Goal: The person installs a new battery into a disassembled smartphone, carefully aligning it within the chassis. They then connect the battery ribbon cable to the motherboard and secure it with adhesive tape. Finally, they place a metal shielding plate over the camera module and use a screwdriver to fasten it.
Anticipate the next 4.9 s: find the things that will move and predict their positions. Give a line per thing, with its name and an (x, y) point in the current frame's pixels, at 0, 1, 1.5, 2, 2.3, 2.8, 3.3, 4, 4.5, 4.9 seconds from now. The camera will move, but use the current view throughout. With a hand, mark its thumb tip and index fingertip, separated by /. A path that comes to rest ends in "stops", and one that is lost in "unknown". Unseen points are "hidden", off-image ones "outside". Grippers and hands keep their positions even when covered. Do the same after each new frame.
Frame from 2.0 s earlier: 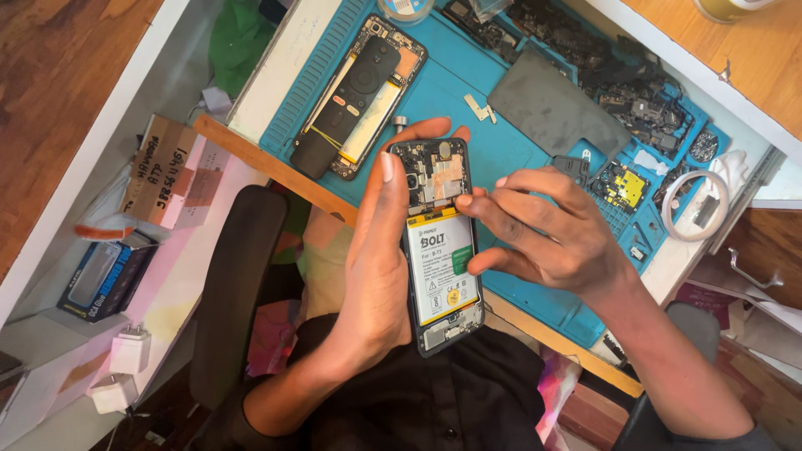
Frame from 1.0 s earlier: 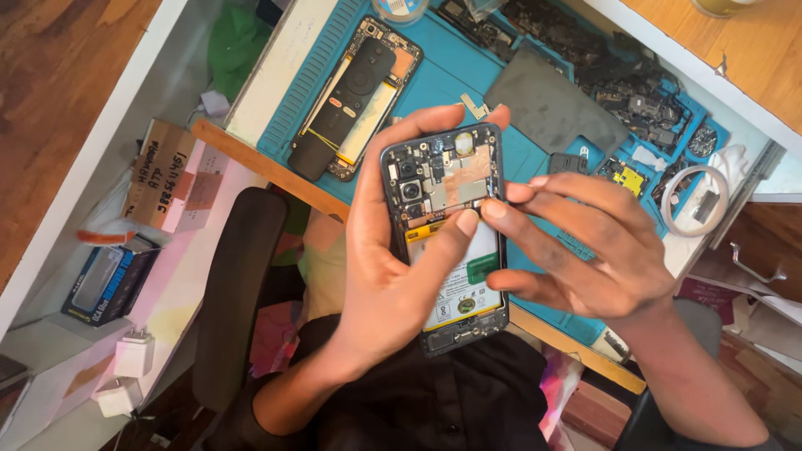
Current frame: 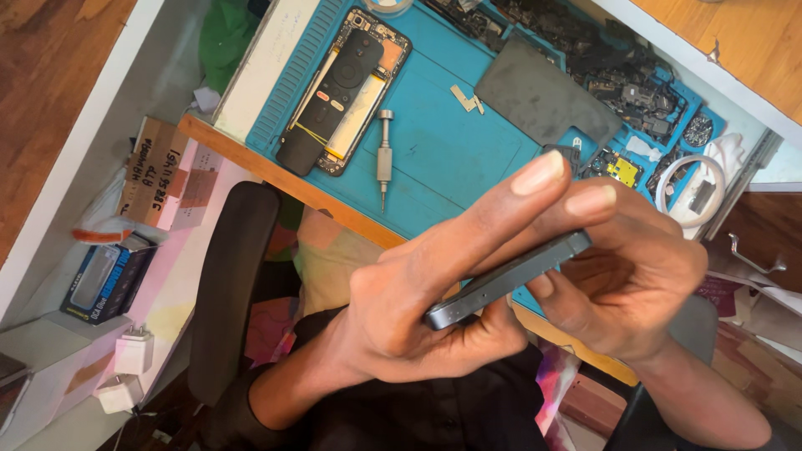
open smartphone with white BOLT battery: (508, 281) (504, 289) (502, 293) (504, 271) (488, 230) (483, 240) (470, 219) (450, 190) (425, 194) (451, 201)
left hand: (525, 279)/(531, 156) (528, 288)/(535, 172) (521, 279)/(534, 174) (517, 267)/(518, 159) (510, 245)/(465, 103) (407, 180)/(491, 97) (379, 139)/(482, 98) (318, 132)/(423, 80) (242, 192)/(368, 86) (393, 252)/(400, 24)
right hand: (539, 275)/(548, 219) (532, 282)/(549, 236) (530, 286)/(548, 236) (524, 277)/(537, 224) (530, 240)/(528, 206) (521, 210)/(512, 179) (523, 189)/(503, 142) (459, 290)/(502, 121) (466, 293)/(486, 245) (481, 294)/(525, 245)

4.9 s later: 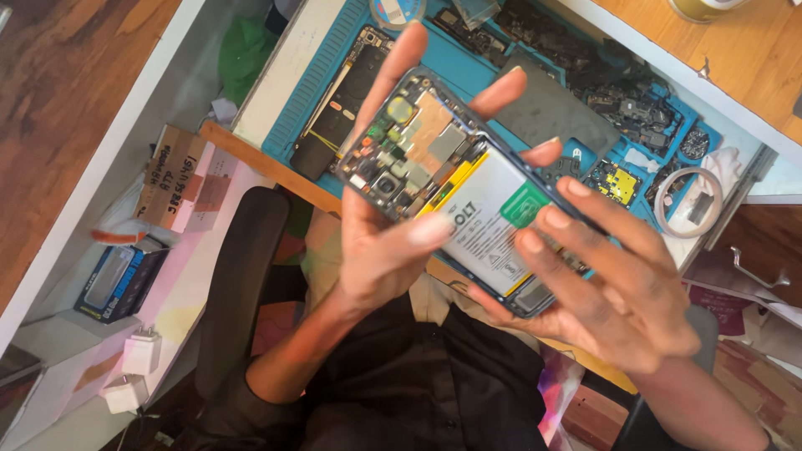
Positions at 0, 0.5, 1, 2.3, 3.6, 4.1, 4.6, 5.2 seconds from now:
open smartphone with white BOLT battery: (457, 194) (454, 207) (464, 222) (494, 173) (486, 175) stops
left hand: (411, 223)/(412, 41) (444, 294)/(437, 142) (456, 269)/(474, 154) (502, 140)/(487, 108) (499, 138)/(467, 101) (493, 140)/(462, 98) stops
right hand: (485, 289)/(525, 236) (533, 287)/(551, 173) (468, 278)/(508, 169) (530, 156)/(477, 184) (519, 152)/(465, 192) (515, 155)/(462, 188) stops

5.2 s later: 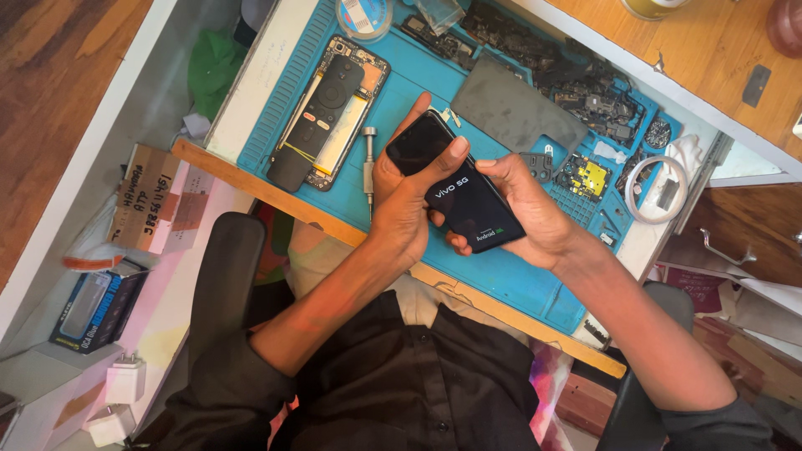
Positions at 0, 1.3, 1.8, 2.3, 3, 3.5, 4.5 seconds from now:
open smartphone with white BOLT battery: (456, 182) (468, 125) (468, 128) (460, 126) (462, 131) (519, 128) (466, 197)
left hand: (460, 150)/(428, 100) (459, 162)/(460, 102) (465, 167)/(459, 98) (456, 186)/(430, 92) (459, 186)/(435, 97) (438, 139)/(464, 108) (473, 184)/(468, 122)
right hand: (483, 157)/(437, 196) (512, 170)/(494, 119) (488, 188)/(491, 114) (480, 190)/(491, 111) (476, 186)/(488, 119) (547, 167)/(540, 107) (494, 220)/(502, 186)

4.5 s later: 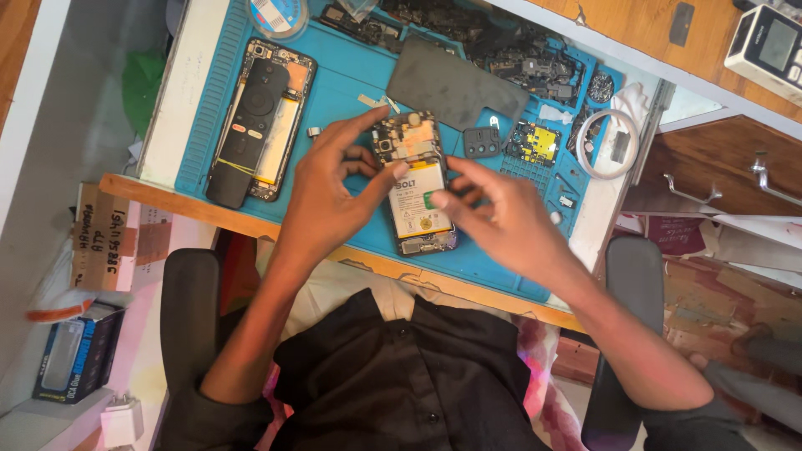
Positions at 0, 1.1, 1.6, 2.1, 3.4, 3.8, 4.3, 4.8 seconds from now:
open smartphone with white BOLT battery: (414, 183) (419, 188) (418, 188) (418, 188) (418, 188) (418, 188) (415, 184) (430, 190)
dark grey phone back cover: (454, 85) (454, 85) (456, 85) (460, 85) (348, 88) (360, 88) (370, 82) (377, 87)
small black camera lens cover: (481, 142) (482, 140) (493, 136) (509, 140) (375, 55) (396, 56) stops
left hand: (405, 170)/(388, 108) (414, 162)/(401, 117) (428, 103)/(443, 29) (431, 88)/(435, 53) (345, 108)/(323, 64) (349, 106)/(325, 68) (351, 101)/(325, 64) (351, 108)/(331, 75)
right hand: (439, 202)/(443, 165) (486, 147)/(533, 75) (494, 138)/(535, 85) (506, 155)/(527, 116) (404, 52)/(408, 38) (505, 136)/(515, 116) (389, 228)/(452, 162) (465, 190)/(505, 148)

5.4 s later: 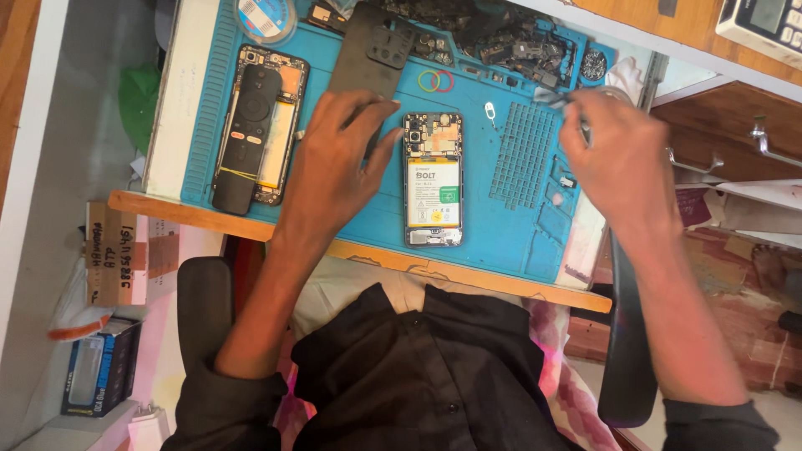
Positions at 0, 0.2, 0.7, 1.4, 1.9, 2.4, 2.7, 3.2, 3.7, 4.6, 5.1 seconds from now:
open smartphone with white BOLT battery: (434, 179) (434, 179) (434, 179) (434, 179) (434, 179) (434, 179) (435, 188) (439, 187) (439, 183) (449, 183) (451, 184)
metal shielding plate: (560, 99) (538, 114) (449, 141) (448, 138) (446, 146) (441, 147) (440, 146) (447, 150) (451, 154) (461, 163) (465, 166)
left hand: (398, 137)/(394, 105) (428, 159)/(422, 118) (433, 169)/(436, 118) (457, 196)/(411, 129) (418, 185)/(411, 145) (418, 189)/(410, 152) (416, 187)/(412, 156) (415, 169)/(401, 133) (416, 156)/(417, 132) (429, 170)/(425, 141) (434, 173)/(432, 145)
right hand: (567, 114)/(571, 103) (557, 123)/(552, 114) (482, 139)/(472, 121) (475, 148)/(467, 143) (463, 146)/(468, 144) (455, 145)/(473, 143) (449, 148)/(469, 116) (468, 147)/(470, 127) (477, 147)/(465, 130) (500, 151)/(478, 148) (502, 154)/(483, 153)

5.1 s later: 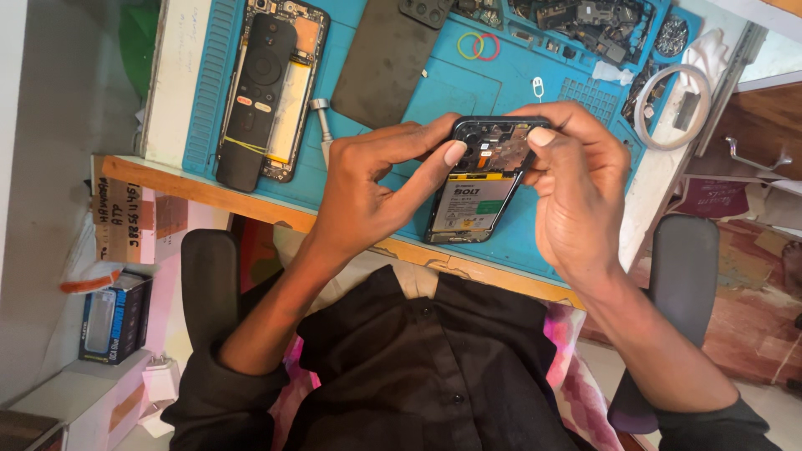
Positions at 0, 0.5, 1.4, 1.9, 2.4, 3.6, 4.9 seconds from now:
open smartphone with white BOLT battery: (481, 179) (477, 172) (469, 170) (469, 171) (467, 172) (460, 171) (462, 162)
metal shielding plate: (496, 145) (486, 132) (475, 123) (474, 123) (474, 122) (466, 120) (465, 110)
left hand: (458, 153)/(459, 116) (447, 138)/(451, 98) (437, 142)/(436, 93) (437, 141)/(432, 97) (438, 138)/(433, 101) (430, 172)/(444, 134) (414, 196)/(422, 130)
right hand: (543, 133)/(519, 130) (526, 124)/(499, 101) (500, 143)/(494, 97) (508, 151)/(491, 90) (501, 148)/(495, 95) (538, 151)/(527, 125) (505, 167)/(460, 129)

